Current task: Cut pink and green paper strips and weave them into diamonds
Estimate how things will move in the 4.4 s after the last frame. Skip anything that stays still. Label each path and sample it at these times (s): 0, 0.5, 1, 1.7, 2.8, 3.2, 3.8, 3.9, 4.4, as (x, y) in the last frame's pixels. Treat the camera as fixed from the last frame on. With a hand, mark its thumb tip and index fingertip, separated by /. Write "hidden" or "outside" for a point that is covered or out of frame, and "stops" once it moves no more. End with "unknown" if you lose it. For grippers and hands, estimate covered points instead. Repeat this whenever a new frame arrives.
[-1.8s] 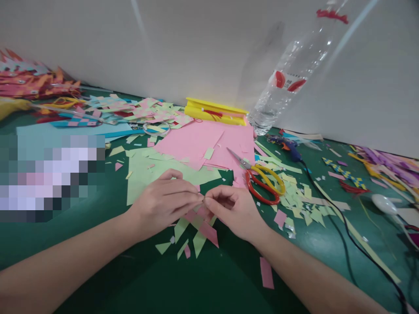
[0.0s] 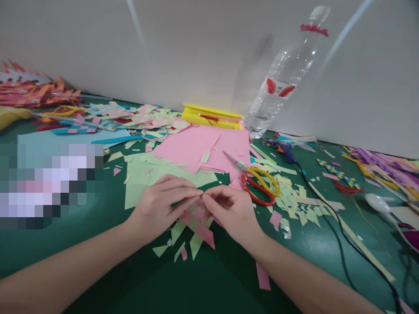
left hand: (197, 196)/(203, 196) (198, 198)/(201, 199) (199, 201)/(203, 204) (196, 201)/(196, 210) stops
right hand: (203, 197)/(201, 202) (202, 198)/(201, 202) (201, 201)/(203, 206) (199, 201)/(199, 206) (198, 205)/(199, 208) (198, 203)/(199, 208) stops

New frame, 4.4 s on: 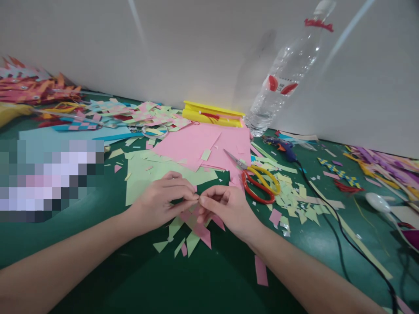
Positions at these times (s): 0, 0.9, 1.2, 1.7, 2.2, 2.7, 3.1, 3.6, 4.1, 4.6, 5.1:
left hand: (196, 199)/(195, 206) (196, 201)/(197, 208) (195, 201)/(197, 208) (196, 199)/(198, 203) (196, 199)/(195, 205) (196, 199)/(196, 205) (194, 194)/(198, 200) (196, 196)/(198, 201) (196, 198)/(199, 202) (192, 191)/(193, 194) (198, 196)/(197, 201)
right hand: (199, 198)/(200, 204) (197, 202)/(200, 207) (197, 200)/(198, 207) (198, 200)/(200, 206) (198, 202)/(200, 206) (197, 200)/(199, 206) (201, 194)/(203, 200) (199, 199)/(199, 202) (201, 203)/(202, 206) (225, 180)/(220, 185) (207, 195)/(198, 194)

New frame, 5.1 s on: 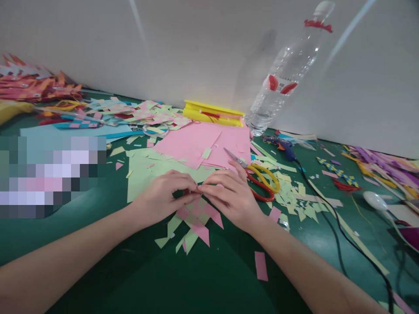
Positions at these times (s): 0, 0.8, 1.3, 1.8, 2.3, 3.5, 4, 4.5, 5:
woven pink and green paper diamond: (194, 215) (195, 212) (200, 199) (199, 204) (199, 206) (200, 207) (201, 206) (196, 206) (202, 203)
left hand: (199, 192)/(198, 198) (192, 182)/(189, 188) (196, 186)/(192, 189) (195, 186)/(191, 191) (194, 188)/(189, 194) (201, 189)/(195, 198) (198, 182)/(195, 199) (200, 188)/(195, 196) (199, 185)/(198, 189)
right hand: (208, 191)/(199, 191) (196, 211)/(199, 200) (209, 190)/(199, 183) (208, 195)/(195, 189) (207, 197)/(193, 190) (204, 197)/(199, 201) (206, 194)/(201, 196) (207, 191)/(202, 183) (238, 165)/(233, 158)

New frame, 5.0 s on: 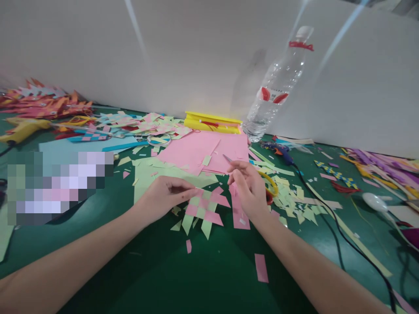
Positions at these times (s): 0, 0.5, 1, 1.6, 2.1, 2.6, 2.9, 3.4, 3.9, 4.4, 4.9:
woven pink and green paper diamond: (204, 208) (198, 225) (199, 233) stops
light green paper sheet: (159, 173) (159, 173) (148, 173) (146, 175) (143, 177) (141, 178) (143, 177) (144, 178) (144, 179) (146, 172) (146, 172)
left hand: (200, 190)/(199, 194) (201, 203)/(205, 196) (195, 190)/(192, 186) (191, 189)/(192, 181) (192, 191)/(199, 181) (190, 191)/(197, 177) (192, 193)/(199, 185) (188, 190)/(198, 178) (187, 186)/(196, 178) (187, 178)/(188, 178) (176, 166)/(175, 163)
right hand: (235, 171)/(231, 165) (228, 175)/(227, 168) (219, 187)/(215, 186) (208, 202)/(202, 198) (213, 197)/(203, 199) (214, 195)/(205, 197) (214, 194)/(206, 196) (214, 194)/(206, 192) (214, 195)/(205, 185) stops

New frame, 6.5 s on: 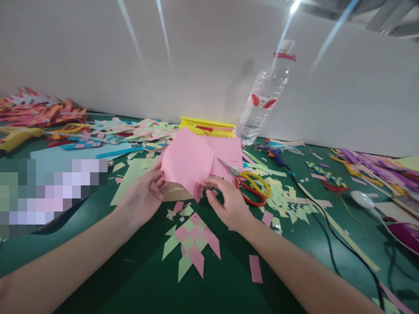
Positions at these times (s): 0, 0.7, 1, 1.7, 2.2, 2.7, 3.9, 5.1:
folded pink paper sheet: (188, 160) (226, 159) (234, 170) (239, 170) (239, 170) (237, 171) (208, 137) (225, 160)
left hand: (165, 171)/(166, 163) (188, 189)/(190, 185) (179, 180)/(187, 180) (197, 202)/(186, 214) (197, 203)/(188, 217) (196, 206)/(187, 220) (192, 189)/(187, 208) (199, 204)/(193, 217)
right hand: (209, 192)/(203, 184) (206, 190)/(209, 176) (209, 189)/(215, 168) (209, 191)/(213, 177) (208, 192)/(214, 181) (206, 194)/(211, 181) (202, 193)/(201, 197) (208, 188)/(207, 204)

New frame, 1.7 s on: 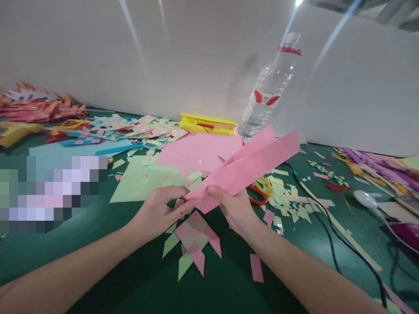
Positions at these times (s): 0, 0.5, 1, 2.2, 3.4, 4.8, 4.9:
folded pink paper sheet: (241, 167) (241, 168) (239, 169) (210, 134) (226, 157) (222, 173) (223, 174)
left hand: (198, 200)/(186, 212) (198, 201)/(188, 215) (196, 204)/(187, 218) (192, 187)/(187, 206) (200, 202)/(194, 215) (197, 202)/(193, 210) (196, 202)/(192, 209)
right hand: (210, 189)/(215, 175) (209, 190)/(215, 179) (207, 192)/(212, 179) (203, 191)/(202, 195) (209, 186)/(208, 202) (252, 155)/(261, 173) (254, 154)/(262, 173)

